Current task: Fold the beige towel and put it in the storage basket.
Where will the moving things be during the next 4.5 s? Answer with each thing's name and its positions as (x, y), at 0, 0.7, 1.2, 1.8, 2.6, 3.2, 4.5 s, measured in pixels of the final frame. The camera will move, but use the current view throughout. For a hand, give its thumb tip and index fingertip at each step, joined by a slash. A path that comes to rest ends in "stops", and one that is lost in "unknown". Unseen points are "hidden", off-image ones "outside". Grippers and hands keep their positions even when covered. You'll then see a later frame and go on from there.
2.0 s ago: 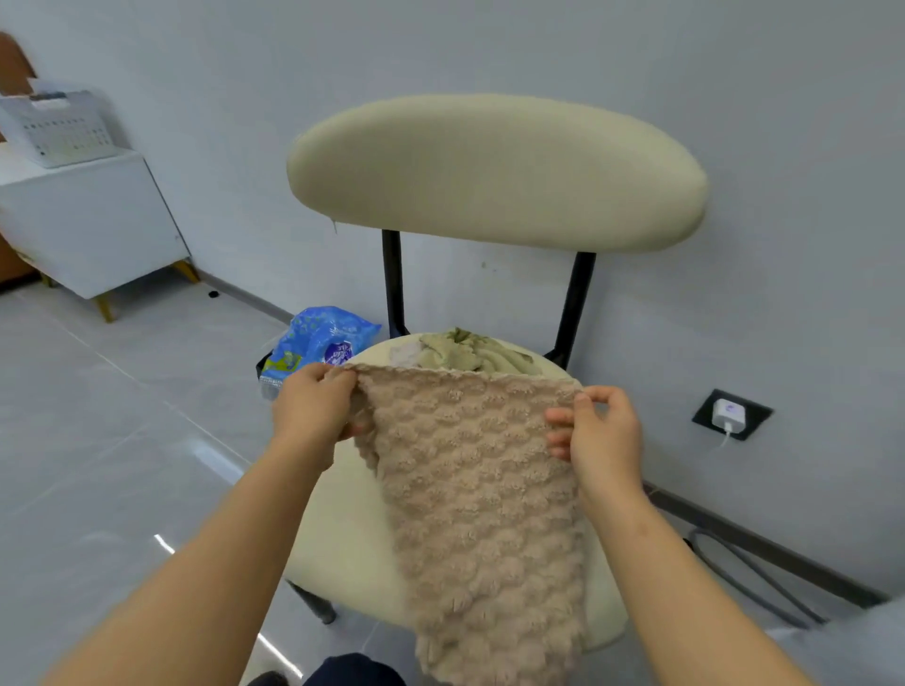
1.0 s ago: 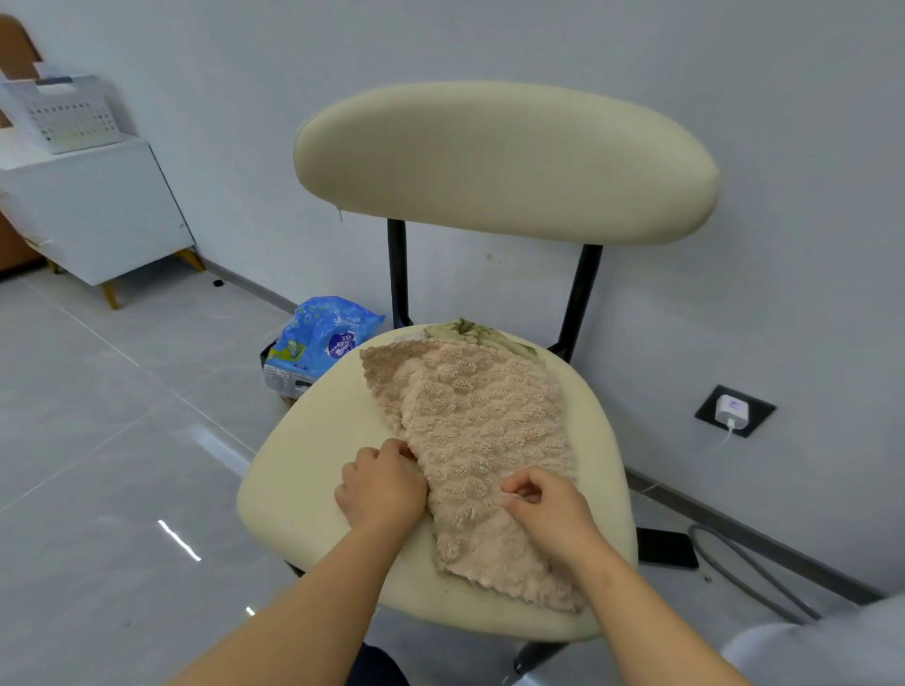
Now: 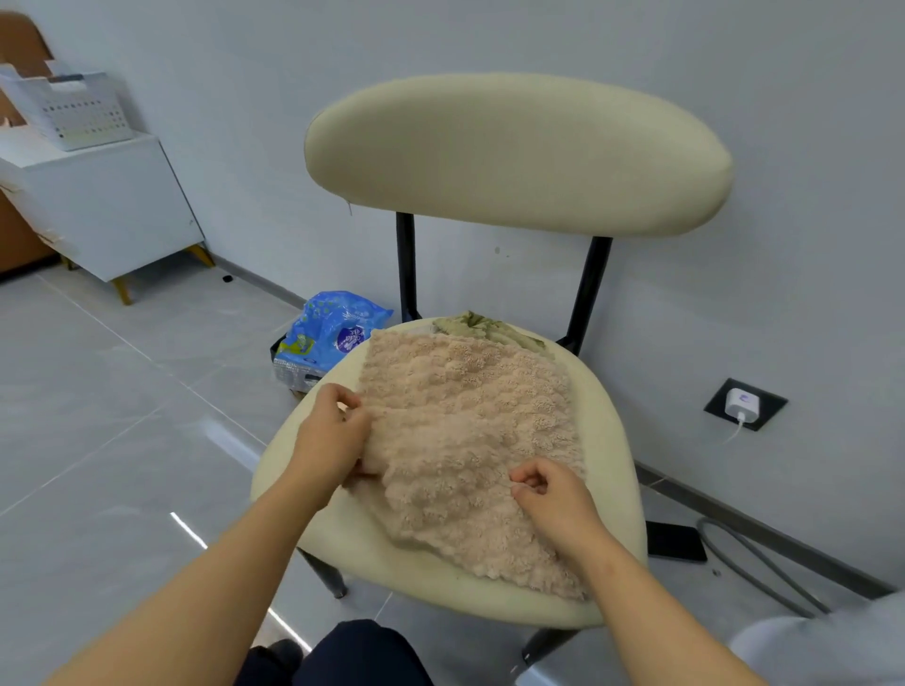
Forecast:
beige textured towel: (474, 453) (462, 453) (458, 489) (454, 565) (481, 525) (474, 505) (484, 493)
left hand: (354, 412)/(360, 404) (412, 579)/(428, 494) (393, 495)/(403, 492) (348, 508)/(348, 519) (396, 445)/(386, 440) (355, 444)/(368, 449) (369, 427)/(372, 399)
right hand: (511, 486)/(507, 480) (468, 586)/(470, 528) (512, 527)/(514, 537) (539, 516)/(536, 513) (577, 483)/(588, 490) (582, 443)/(579, 450) (594, 432)/(582, 427)

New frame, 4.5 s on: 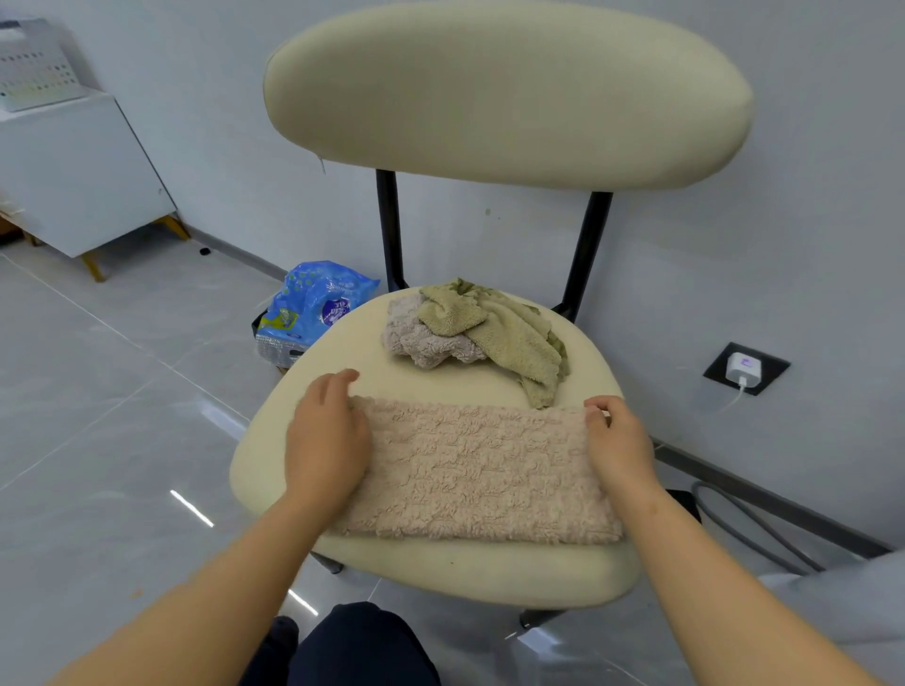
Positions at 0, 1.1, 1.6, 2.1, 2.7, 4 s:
beige textured towel: (478, 471) (473, 467) (491, 475) (461, 449) (453, 457) (463, 453)
left hand: (353, 406)/(356, 375) (459, 457)/(452, 395) (485, 479)/(467, 419) (474, 467)/(458, 406) (493, 495)/(482, 424) (457, 423)/(457, 398)
right hand: (594, 403)/(581, 398) (532, 434)/(540, 399) (583, 446)/(609, 441) (550, 424)/(578, 422) (562, 475)/(583, 495) (534, 397)/(531, 389)

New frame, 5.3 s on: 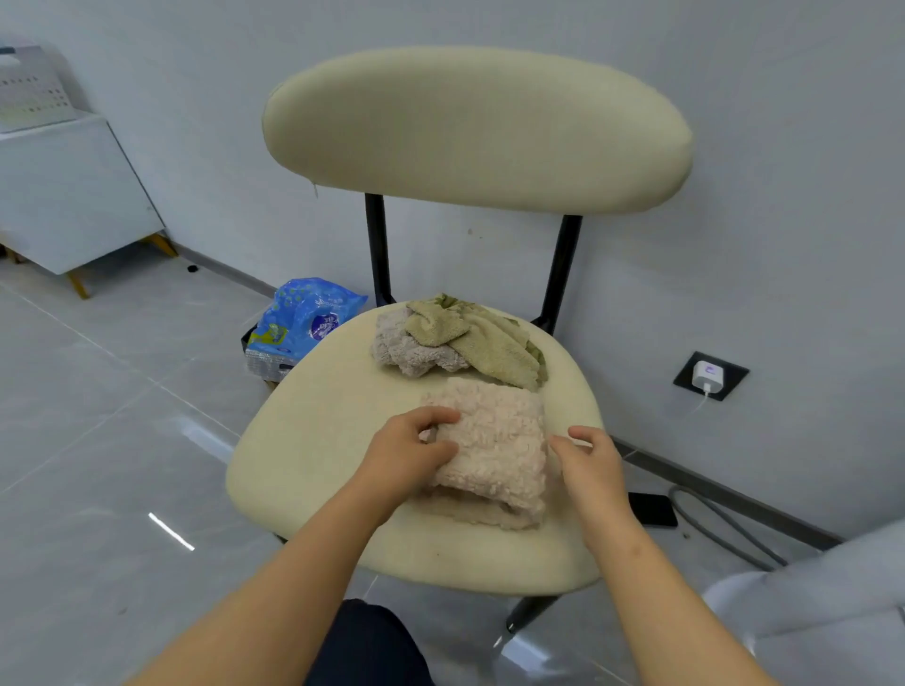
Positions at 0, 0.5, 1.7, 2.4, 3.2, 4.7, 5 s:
beige textured towel: (484, 450) (467, 453) (458, 451) (455, 459) (200, 234) outside outside
left hand: (454, 442)/(465, 416) (434, 453)/(444, 426) (443, 449)/(442, 409) (441, 459)/(404, 445) (189, 270)/(207, 252) outside outside
right hand: (552, 432)/(563, 423) (515, 426)/(514, 398) (471, 450)/(472, 408) (484, 460)/(511, 440) (297, 301)/(278, 268) outside outside

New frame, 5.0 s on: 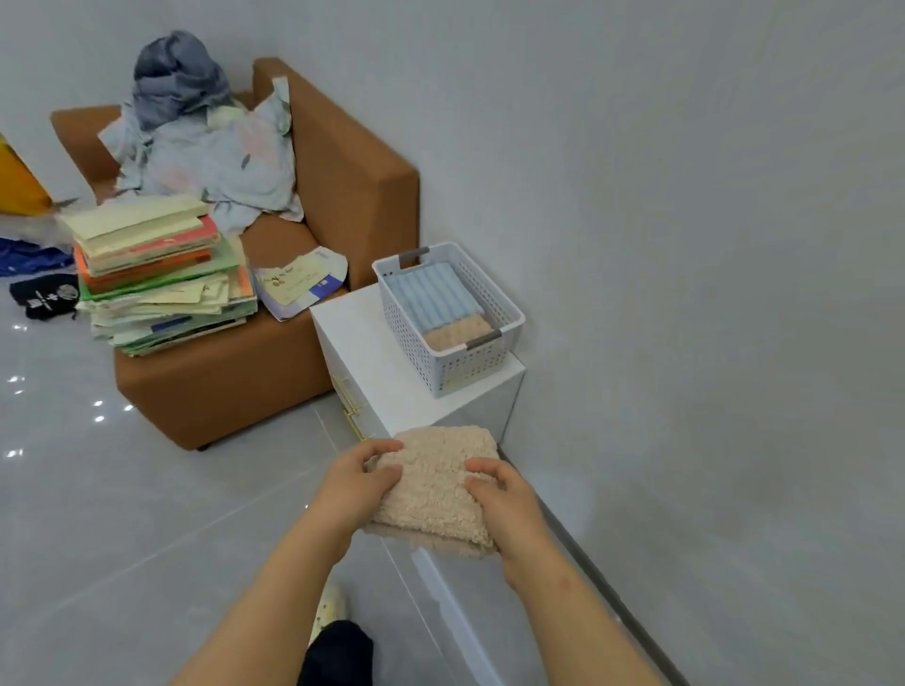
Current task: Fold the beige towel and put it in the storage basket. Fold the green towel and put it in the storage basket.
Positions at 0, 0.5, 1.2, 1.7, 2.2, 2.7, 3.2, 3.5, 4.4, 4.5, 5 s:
beige textured towel: (436, 488) (369, 294) (427, 252) (416, 267) (418, 274) (415, 246) hidden hidden hidden hidden hidden
left hand: (395, 459)/(405, 442) (354, 285)/(365, 278) (412, 256)/(432, 252) (397, 269)/(417, 267) (428, 279)/(435, 278) (463, 273)/(484, 273) (543, 430)/(585, 444) outside unknown
right hand: (469, 478)/(462, 462) (401, 308)/(397, 297) (440, 286)/(440, 272) (418, 302)/(427, 295) (426, 297)/(452, 299) (467, 293)/(490, 294) (524, 479)/(577, 497) outside unknown

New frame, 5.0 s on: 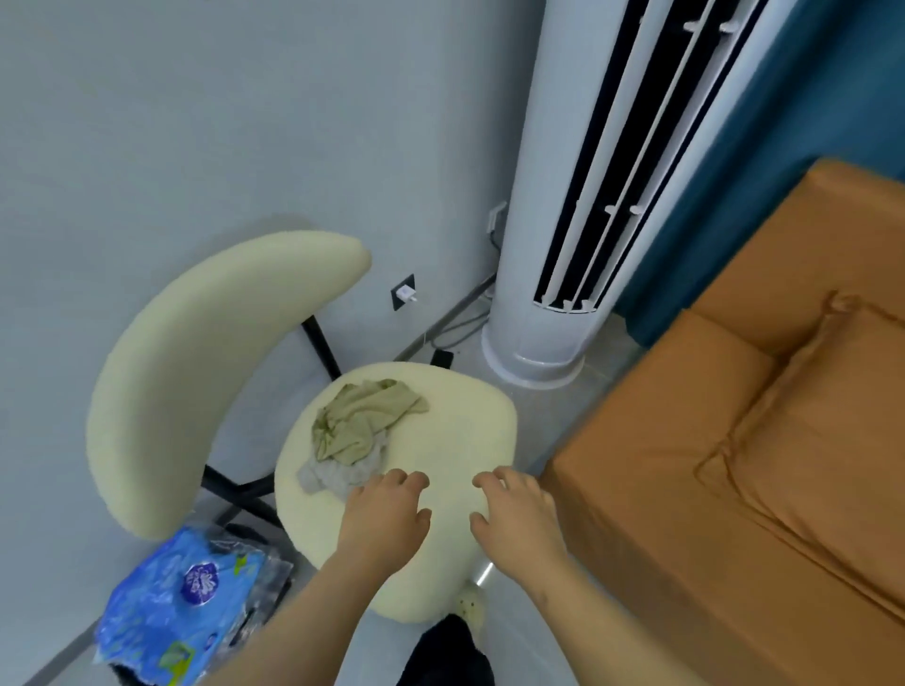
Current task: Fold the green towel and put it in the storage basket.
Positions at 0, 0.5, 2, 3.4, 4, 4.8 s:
green floral towel: (361, 416) (361, 416) (425, 426) (426, 444) (442, 444) (469, 462)
left hand: (428, 495)/(427, 465) (419, 419)/(408, 407) (440, 487)/(440, 492) (439, 490)/(440, 479) (447, 494)/(450, 482) (440, 475)/(436, 480)
right hand: (472, 502)/(471, 467) (460, 417)/(448, 405) (480, 440)/(456, 429) (441, 434)/(434, 444) (469, 403)/(486, 408) (453, 413)/(444, 403)

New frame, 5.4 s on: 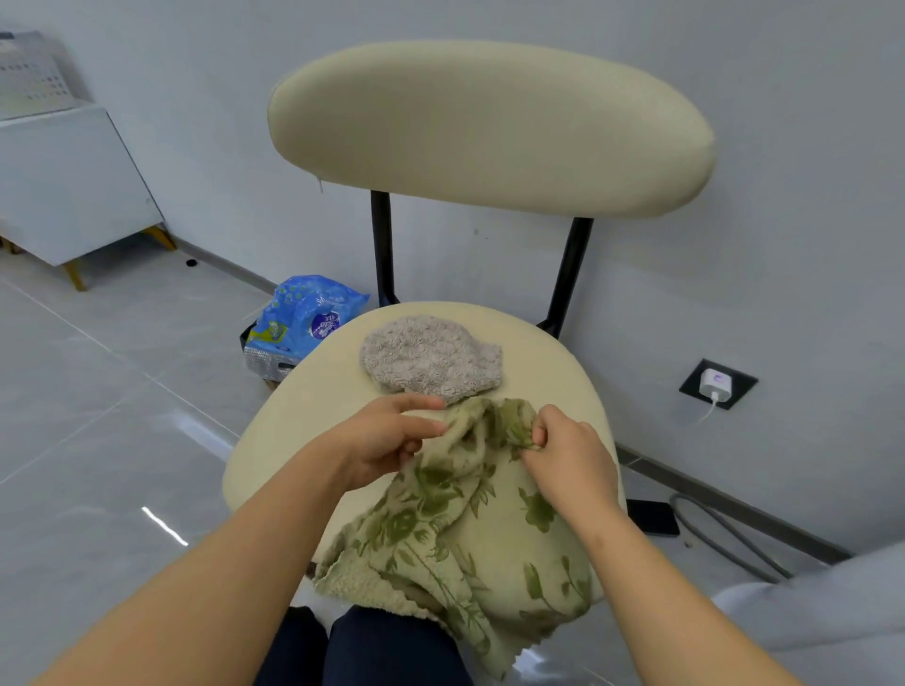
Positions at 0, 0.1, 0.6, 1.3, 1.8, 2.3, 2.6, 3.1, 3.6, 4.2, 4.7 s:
green floral towel: (470, 523) (471, 525) (473, 515) (450, 444) (447, 447) (448, 447) (449, 434) (450, 421) (445, 446) (441, 457) (441, 428)
left hand: (441, 431)/(447, 406) (442, 440)/(449, 419) (430, 410)/(425, 413) (353, 297)/(343, 308) (391, 410)/(391, 401) (411, 580)/(404, 500) (376, 526)/(395, 523) (370, 454)/(390, 438) (360, 470)/(370, 466) (338, 438)/(330, 412) (331, 373)/(331, 364)
right hand: (537, 450)/(535, 446) (523, 436)/(518, 432) (558, 412)/(543, 400) (541, 332)/(544, 309) (502, 430)/(498, 428) (473, 567)/(480, 486) (488, 521)/(480, 486) (540, 494)/(523, 472) (515, 495)/(525, 487) (554, 464)/(569, 439) (552, 390)/(558, 416)

